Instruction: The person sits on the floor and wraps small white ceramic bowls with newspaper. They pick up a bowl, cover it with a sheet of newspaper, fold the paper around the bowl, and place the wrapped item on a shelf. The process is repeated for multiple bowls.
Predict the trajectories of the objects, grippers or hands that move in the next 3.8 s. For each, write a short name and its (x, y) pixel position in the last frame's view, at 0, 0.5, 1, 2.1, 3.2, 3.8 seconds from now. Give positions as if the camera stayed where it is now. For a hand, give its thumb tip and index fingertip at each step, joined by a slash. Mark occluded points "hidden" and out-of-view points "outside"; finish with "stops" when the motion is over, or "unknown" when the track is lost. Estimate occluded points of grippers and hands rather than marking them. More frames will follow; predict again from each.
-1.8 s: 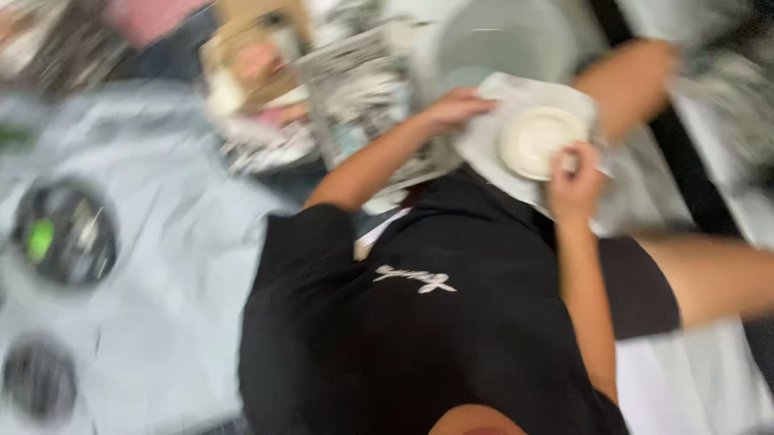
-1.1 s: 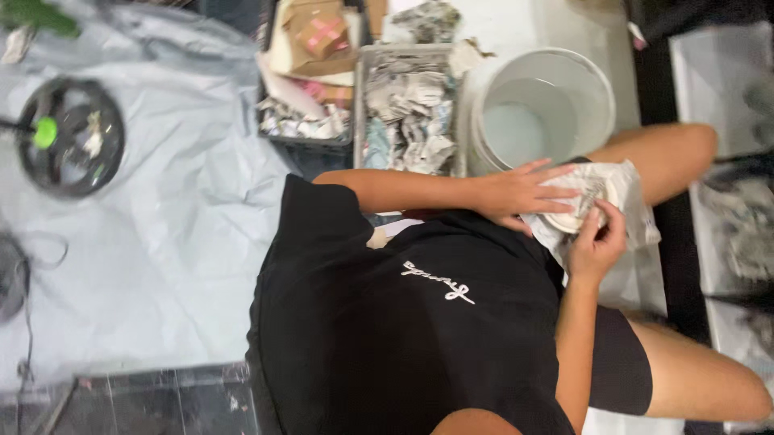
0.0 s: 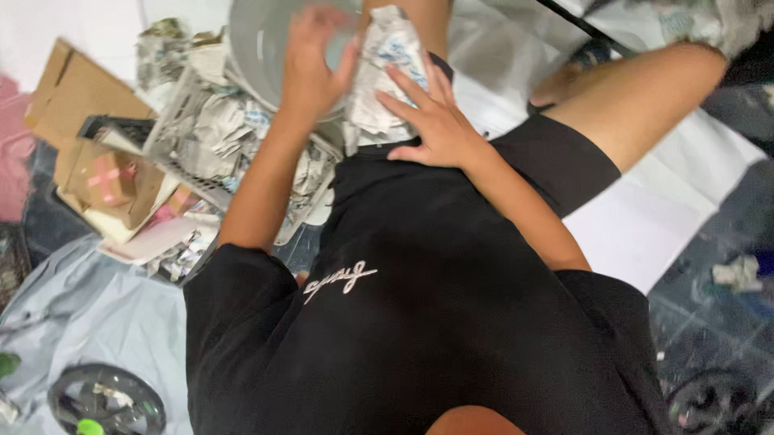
newspaper sheet with blue lettering: (387, 79) (384, 97) (400, 97) (395, 106) (401, 82) (409, 80)
left hand: (357, 39)/(345, 15) (385, 66)/(396, 52) (387, 88)/(395, 66) (370, 103)/(385, 90) (377, 108)/(389, 104) (405, 108)/(399, 94)
right hand: (388, 160)/(379, 94) (389, 160)/(378, 105) (455, 103)/(428, 87) (404, 97)/(398, 55) (410, 75)/(407, 34) (416, 78)/(414, 41)

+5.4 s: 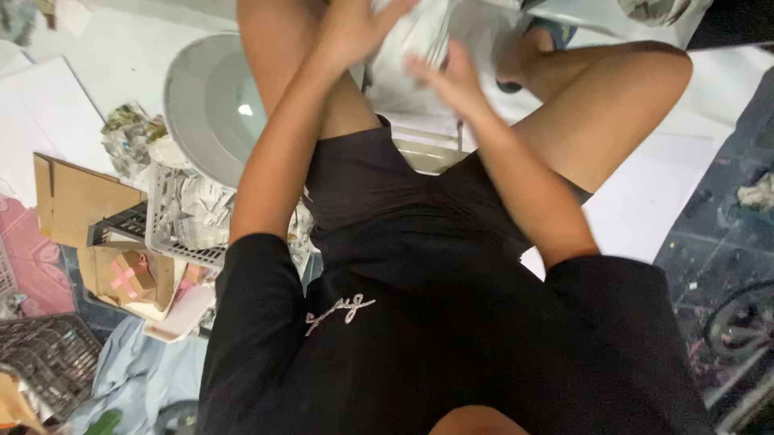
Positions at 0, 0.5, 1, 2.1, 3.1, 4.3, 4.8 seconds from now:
crumpled newspaper with light blue patch: hidden hidden hidden hidden (303, 191) (170, 212) (367, 137)

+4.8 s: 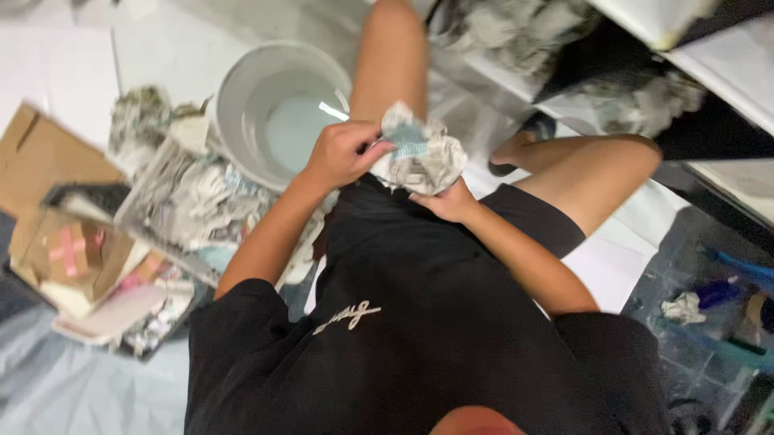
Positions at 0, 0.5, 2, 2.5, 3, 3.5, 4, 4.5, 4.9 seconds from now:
crumpled newspaper with light blue patch: (418, 151) (441, 124) hidden hidden hidden hidden hidden hidden hidden
torn printed newspaper sheet: hidden hidden hidden hidden hidden (333, 173) (445, 139) (452, 119) (463, 132)
left hand: (393, 144)/(380, 133) (415, 117)/(415, 117) (272, 219)/(267, 216) unknown
right hand: (416, 196)/(417, 161) (443, 160)/(443, 124) (396, 154)/(388, 148) (362, 206)/(351, 200) (358, 187)/(345, 181) (369, 179)/(348, 140) (468, 133)/(452, 126) (522, 123)/(504, 113) (496, 127)/(484, 117)

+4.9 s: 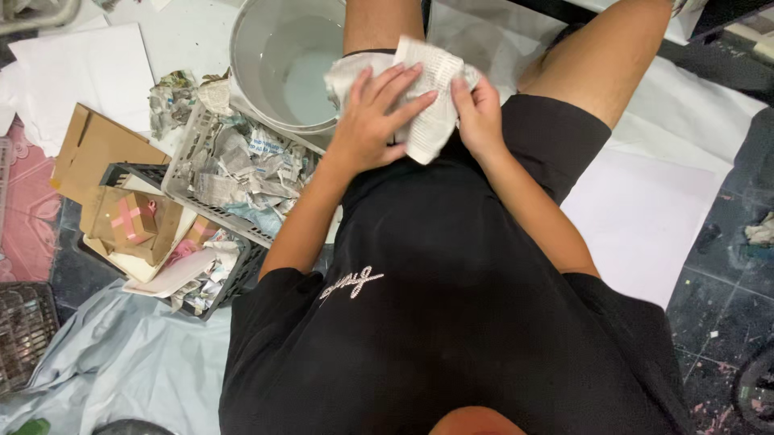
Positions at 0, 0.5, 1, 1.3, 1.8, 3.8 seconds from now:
torn printed newspaper sheet: (417, 97) (417, 102) (396, 103) (409, 100) (412, 69) (354, 106)
left hand: (420, 146)/(429, 91) (443, 144)/(442, 79) (425, 120)/(428, 72) (407, 103)/(437, 90) (349, 59)/(362, 57) (399, 128)/(400, 111)
right hand: (461, 81)/(449, 73) (438, 133)/(445, 77) (421, 130)/(433, 94) (414, 141)/(437, 97) (480, 69)/(471, 67) unknown

